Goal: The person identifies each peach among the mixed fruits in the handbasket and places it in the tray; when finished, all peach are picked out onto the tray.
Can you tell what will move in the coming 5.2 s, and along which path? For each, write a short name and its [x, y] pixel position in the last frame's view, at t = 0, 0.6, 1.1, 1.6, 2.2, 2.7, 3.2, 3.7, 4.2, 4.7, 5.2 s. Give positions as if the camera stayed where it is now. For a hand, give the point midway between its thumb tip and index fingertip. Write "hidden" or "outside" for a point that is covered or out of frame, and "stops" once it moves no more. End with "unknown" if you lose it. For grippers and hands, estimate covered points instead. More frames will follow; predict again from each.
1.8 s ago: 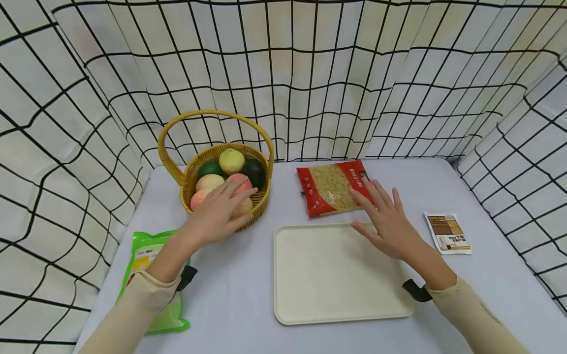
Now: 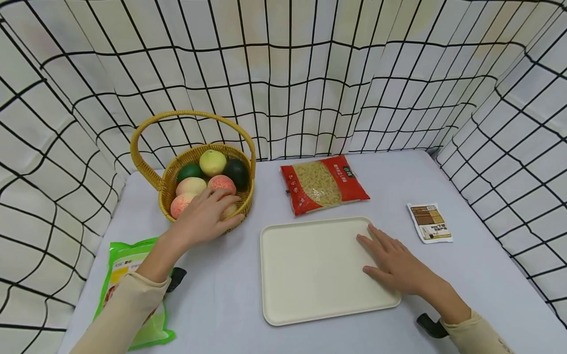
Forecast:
pink and cream peach: [225, 208] [225, 208] [224, 208] [223, 202] [232, 198] [252, 209] [273, 233] [283, 254] [287, 263] [290, 267] [291, 273]
left hand: [231, 208] [234, 209] [229, 205] [227, 199] [234, 191] [256, 207] [277, 230] [287, 252] [292, 263] [296, 271] [298, 277]

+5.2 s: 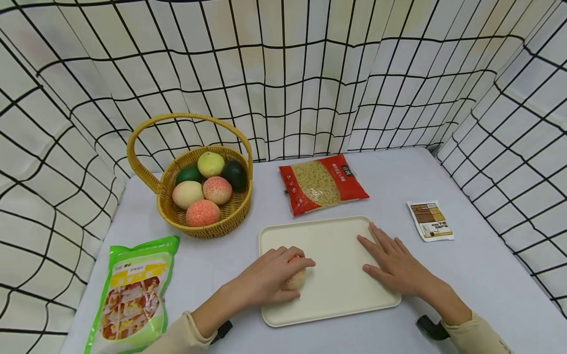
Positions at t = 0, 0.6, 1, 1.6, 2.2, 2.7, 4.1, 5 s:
pink and cream peach: [217, 191] [217, 191] [217, 191] [217, 191] [220, 190] [220, 191] [231, 187] [265, 216]
left hand: [296, 278] [293, 265] [267, 223] [222, 183] [223, 186] [222, 191] [234, 188] [269, 218]

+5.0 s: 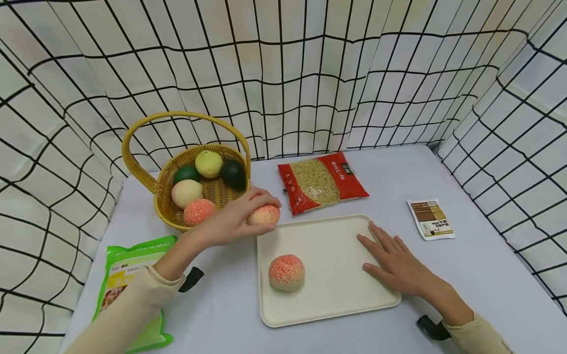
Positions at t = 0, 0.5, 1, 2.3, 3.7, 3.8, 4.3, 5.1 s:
pink and cream peach: [263, 215] [275, 228] [278, 237] [273, 241] stops
left hand: [267, 218] [279, 230] [281, 237] [272, 222] [192, 187] [193, 189] [195, 189] [189, 174]

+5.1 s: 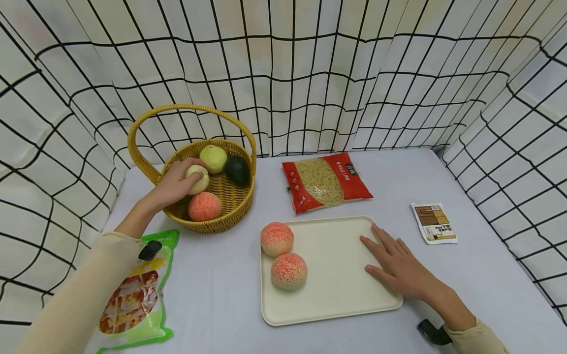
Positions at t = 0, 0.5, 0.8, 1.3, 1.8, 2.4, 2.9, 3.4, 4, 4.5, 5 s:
pale cream peach with pink blush: [195, 179] [194, 174] [199, 175] [226, 183] [268, 201] [326, 252] [336, 272] [335, 280] stops
left hand: [194, 169] [197, 170] [202, 172] [229, 182] [275, 204] [331, 264] [335, 289] [332, 297] [337, 301] [338, 290] [291, 219]

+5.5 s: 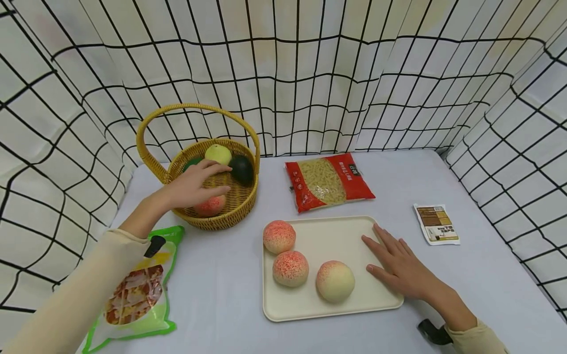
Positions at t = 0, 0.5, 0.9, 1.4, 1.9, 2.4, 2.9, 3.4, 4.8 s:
rosy pink peach: [209, 202] [211, 201] [212, 200] [213, 199] [225, 189] [251, 192] [291, 199] [331, 223] [328, 239]
left hand: [222, 181] [216, 193] [215, 203] [217, 202] [227, 193] [253, 195] [293, 205] [330, 228] [328, 245]

